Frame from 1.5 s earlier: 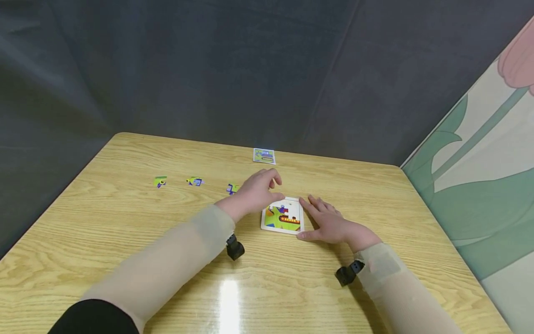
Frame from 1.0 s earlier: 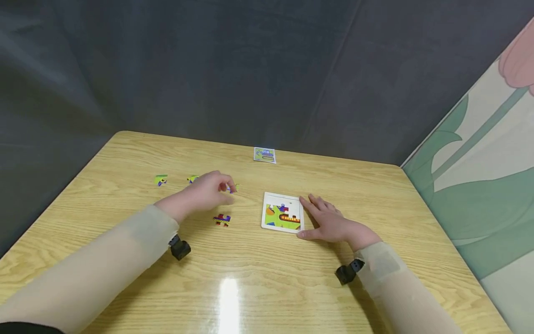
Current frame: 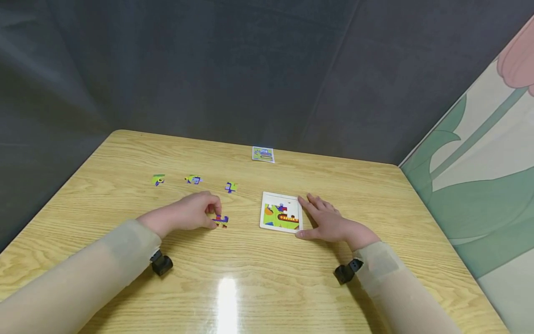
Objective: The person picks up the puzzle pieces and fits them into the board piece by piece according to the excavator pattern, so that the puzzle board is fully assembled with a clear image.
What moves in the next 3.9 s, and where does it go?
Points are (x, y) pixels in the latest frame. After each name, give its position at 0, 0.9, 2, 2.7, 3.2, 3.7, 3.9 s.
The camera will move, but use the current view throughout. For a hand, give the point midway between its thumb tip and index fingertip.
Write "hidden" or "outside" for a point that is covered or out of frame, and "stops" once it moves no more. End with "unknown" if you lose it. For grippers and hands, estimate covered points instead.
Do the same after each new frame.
red and blue puzzle piece: (220, 221) (246, 214) (290, 210) (293, 211) stops
left hand: (224, 221) (249, 208) (295, 204) (299, 207) (298, 208) (298, 211) (298, 213)

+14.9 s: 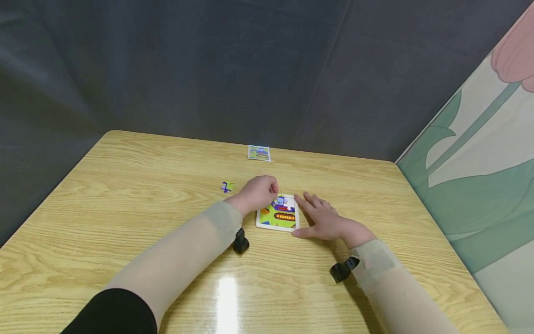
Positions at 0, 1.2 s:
left hand: (283, 195) (260, 180)

